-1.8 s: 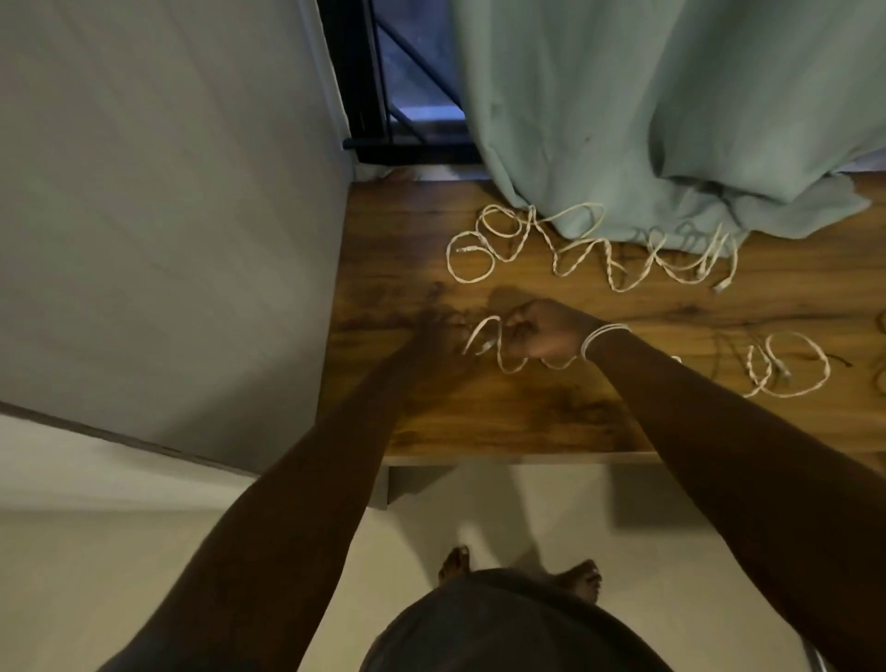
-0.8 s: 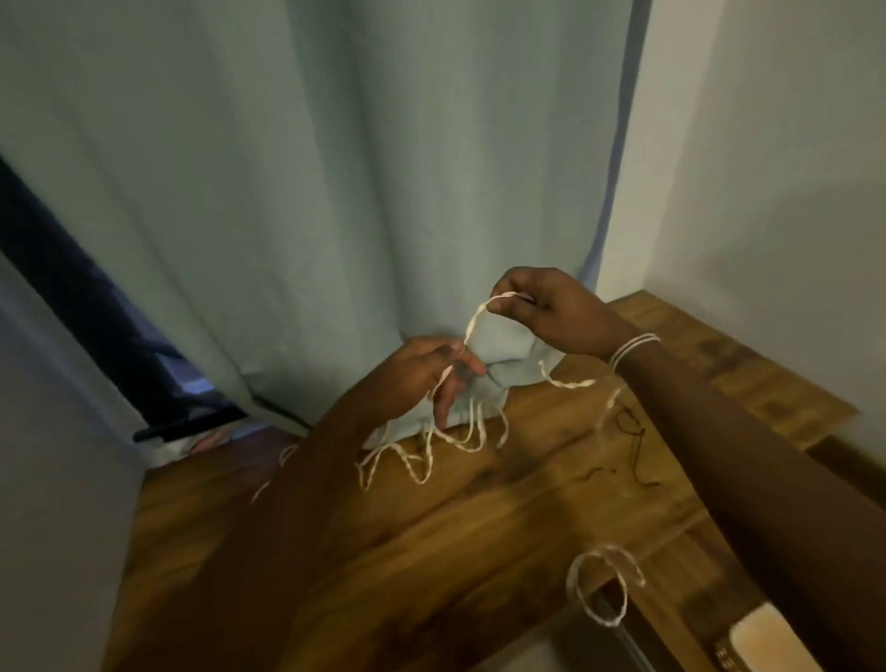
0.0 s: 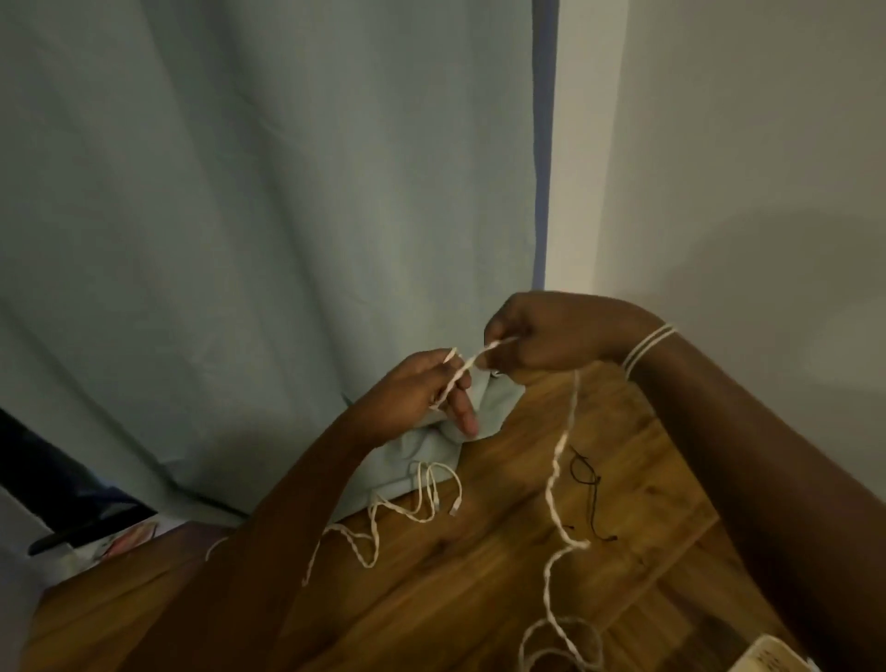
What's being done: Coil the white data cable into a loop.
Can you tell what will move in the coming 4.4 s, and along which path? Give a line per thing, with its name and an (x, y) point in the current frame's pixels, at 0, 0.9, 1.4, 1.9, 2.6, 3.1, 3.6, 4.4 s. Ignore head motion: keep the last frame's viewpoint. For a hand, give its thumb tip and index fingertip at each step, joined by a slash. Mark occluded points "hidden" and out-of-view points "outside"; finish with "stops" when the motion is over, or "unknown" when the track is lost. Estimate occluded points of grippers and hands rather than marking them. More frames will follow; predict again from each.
white twisted data cable: (565, 430) (474, 438) (427, 290) (378, 292) (367, 274) (389, 307) (344, 226) (356, 261)
left hand: (456, 359)/(468, 388) (424, 299)/(438, 295) (389, 261)/(410, 286) (400, 293)/(409, 285) (331, 219)/(360, 231) (397, 293)/(402, 332) (303, 171)/(318, 183) (340, 233)/(363, 276)
right hand: (471, 357)/(490, 372) (435, 396)/(447, 410) (445, 288)/(436, 292) (421, 415)/(444, 424) (390, 290)/(376, 312) (424, 270)/(434, 278) (388, 325)/(400, 305) (429, 196)/(396, 188)

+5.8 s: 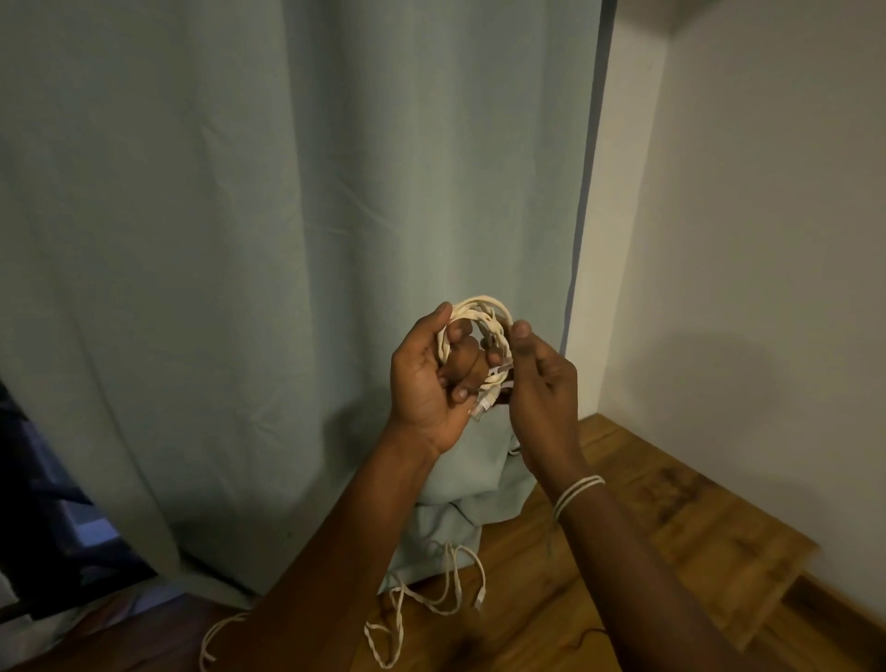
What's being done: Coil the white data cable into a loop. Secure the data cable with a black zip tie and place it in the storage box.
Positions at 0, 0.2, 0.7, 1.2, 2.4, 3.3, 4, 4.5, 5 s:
white twisted data cable: (476, 346) (473, 348) (489, 351) (524, 389) (527, 475) (499, 429) (508, 415) (511, 431) (533, 428)
short black zip tie: (591, 632) (591, 632) (591, 632) (591, 632) (581, 630) (480, 490) (490, 402) (501, 391) (533, 396)
left hand: (448, 311)/(462, 349) (446, 316)/(459, 358) (464, 323)/(487, 341) (522, 365)/(528, 391) (508, 450)/(524, 468) (473, 417)/(488, 428) (484, 404)/(499, 410) (499, 396)/(507, 400) (526, 394)/(530, 387)
right hand: (525, 327)/(490, 329) (545, 314)/(483, 339) (520, 332)/(486, 353) (555, 359)/(541, 384) (588, 636)/(576, 629) (495, 442)/(482, 442) (507, 420)/(511, 411) (520, 409)/(519, 397) (543, 400)/(541, 386)

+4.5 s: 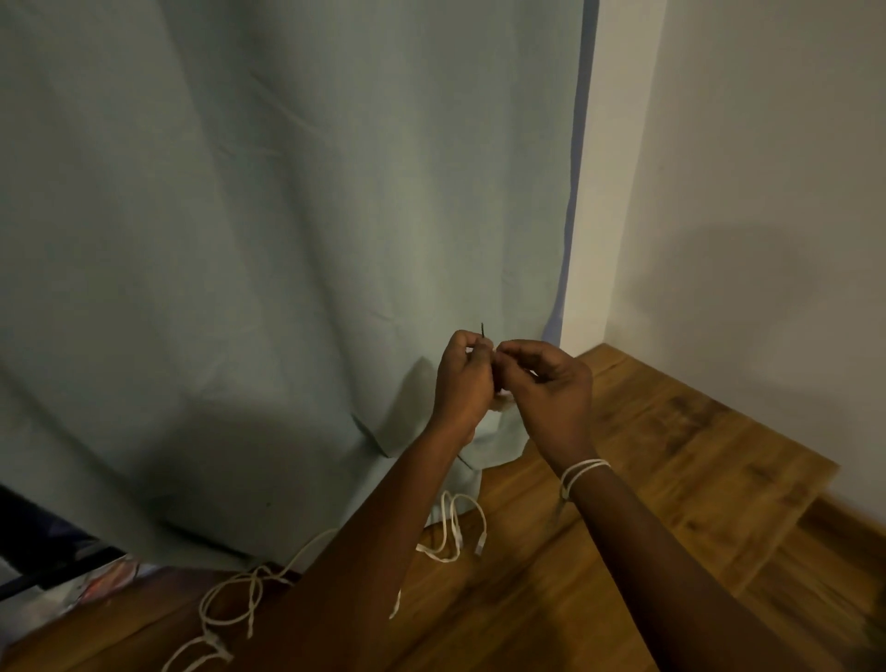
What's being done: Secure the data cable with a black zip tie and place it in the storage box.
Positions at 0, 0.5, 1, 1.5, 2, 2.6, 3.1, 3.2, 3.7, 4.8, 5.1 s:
white twisted data cable: (498, 381) (523, 378) (525, 377) (518, 390) (547, 392) (545, 383) (537, 390) (535, 392) (523, 383) (535, 368) (539, 366)
short black zip tie: (483, 337) (521, 340) (531, 345) (525, 355) (557, 348) (565, 341) (540, 348) (537, 352) (520, 336) (529, 321) (530, 318)
left hand: (482, 342)/(492, 346) (513, 338)/(518, 329) (502, 342)/(496, 310) (501, 344)/(501, 310) (524, 363)/(534, 326) (525, 351)/(488, 328) (527, 371)/(545, 370) (529, 375)/(547, 370) (513, 357)/(516, 342) (521, 318)/(521, 312) (521, 314)/(523, 311)
right hand: (505, 356)/(505, 342) (532, 344)/(530, 327) (539, 349)/(537, 337) (533, 362)/(524, 352) (564, 351)/(550, 346) (561, 348)/(549, 341) (542, 351)/(535, 340) (539, 351)/(532, 341) (527, 352)/(523, 339) (540, 312)/(533, 303) (541, 310)/(531, 302)

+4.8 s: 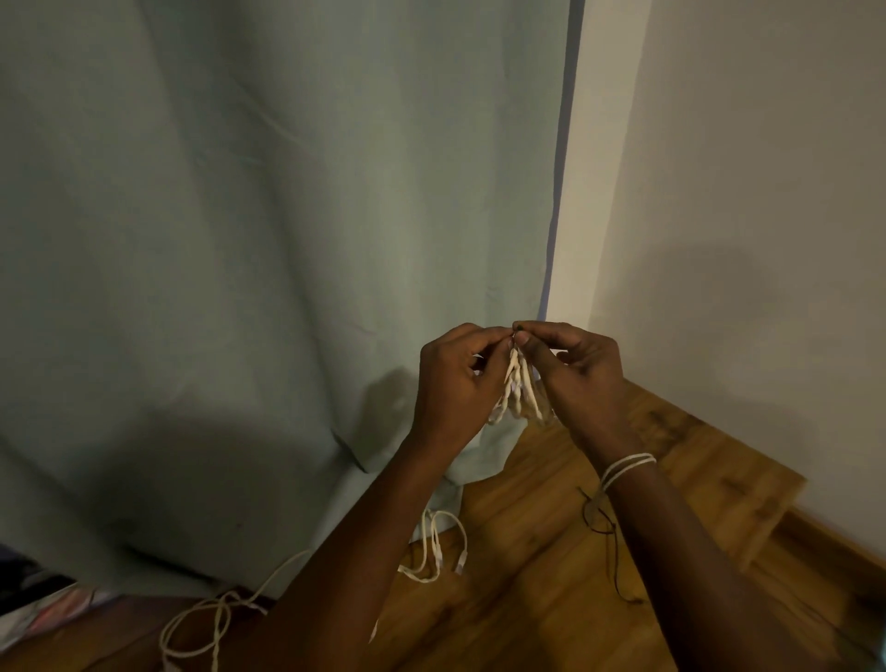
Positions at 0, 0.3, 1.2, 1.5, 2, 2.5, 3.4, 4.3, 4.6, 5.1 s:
white twisted data cable: (519, 387) (523, 385) (554, 329) (557, 330) (557, 339) (548, 354) (531, 382) (532, 391) (564, 400) (544, 394)
short black zip tie: (514, 339) (515, 336) (561, 265) (564, 264) (573, 276) (569, 294) (544, 328) (559, 338) stops
left hand: (506, 336)/(506, 330) (506, 332)/(508, 329) (549, 266)/(540, 254) (554, 268)/(545, 255) (562, 273)/(560, 257) (558, 293)/(560, 274) (542, 329)/(543, 310) (551, 327)/(552, 313) (555, 338)/(557, 333) (558, 352)/(558, 335)
right hand: (525, 331)/(518, 321) (526, 329)/(516, 320) (570, 271)/(565, 257) (572, 270)/(567, 256) (578, 284)/(579, 269) (578, 300)/(572, 286) (546, 341)/(551, 314) (567, 322)/(554, 320) (581, 314)/(566, 316) (585, 311)/(569, 319)

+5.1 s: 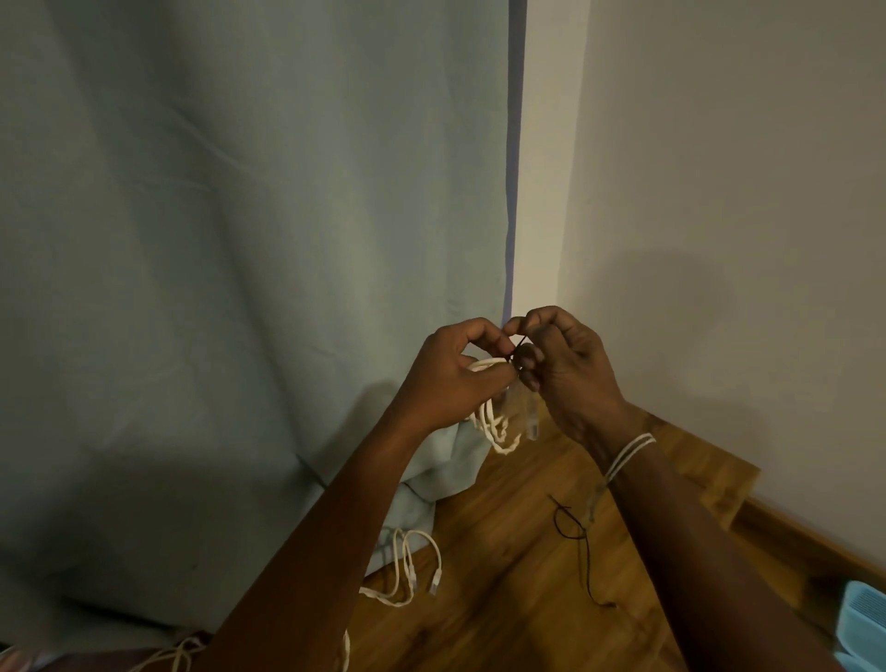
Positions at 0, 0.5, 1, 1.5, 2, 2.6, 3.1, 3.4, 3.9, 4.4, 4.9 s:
white twisted data cable: (500, 406) (484, 403) (496, 420) (480, 415) (486, 421) (478, 423) (468, 403) (488, 409) (500, 429) (519, 432) (500, 456)
short black zip tie: (516, 348) (506, 349) (508, 371) (479, 364) (485, 372) (487, 375) (476, 372) (480, 365) (502, 387) (514, 385) (516, 399)
left hand: (510, 364)/(509, 347) (503, 365)/(504, 357) (503, 379)/(500, 374) (479, 371)/(466, 373) (486, 375)/(471, 383) (483, 372)/(484, 376) (464, 356)/(460, 353) (484, 370)/(477, 353) (508, 402)/(507, 370) (520, 403)/(517, 368) (514, 411)/(508, 364)
right hand: (534, 323)/(518, 332) (525, 328)/(505, 340) (525, 343)/(505, 357) (490, 374)/(480, 339) (497, 366)/(484, 366) (491, 390)/(487, 382) (495, 386)/(476, 367) (491, 373)/(491, 353) (510, 394)/(496, 369) (529, 388)/(519, 359) (526, 404)/(503, 389)

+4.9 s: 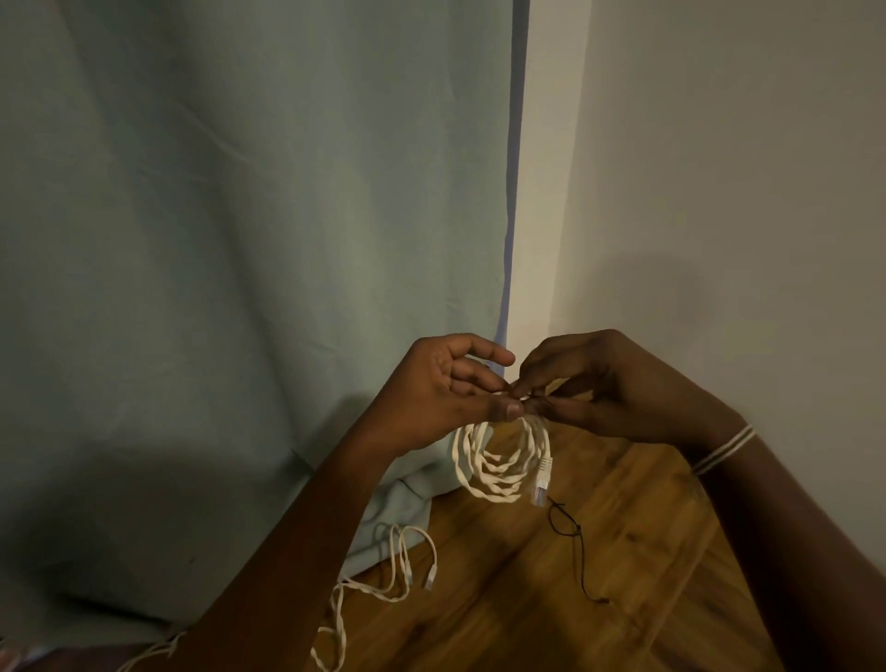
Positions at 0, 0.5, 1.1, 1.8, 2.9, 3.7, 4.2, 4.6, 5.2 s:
white twisted data cable: (501, 452) (498, 457) (518, 433) (527, 416) (558, 429) (556, 412) (555, 419) (550, 419) (555, 427)
short black zip tie: (518, 395) (522, 400) (538, 377) (539, 358) (582, 383) (573, 361) (575, 375) (571, 372) (580, 382)
left hand: (515, 407)/(510, 361) (512, 415)/(515, 371) (531, 396)/(526, 352) (536, 378)/(524, 336) (572, 400)/(563, 355) (563, 377)/(551, 337) (569, 393)/(562, 350) (568, 388)/(557, 351) (578, 394)/(568, 358)
right hand: (528, 400)/(505, 385) (532, 395)/(519, 386) (549, 404)/(548, 393) (553, 377)/(541, 368) (600, 382)/(588, 366) (598, 361)/(604, 339) (597, 373)/(591, 362) (591, 380)/(578, 372) (600, 385)/(587, 367)

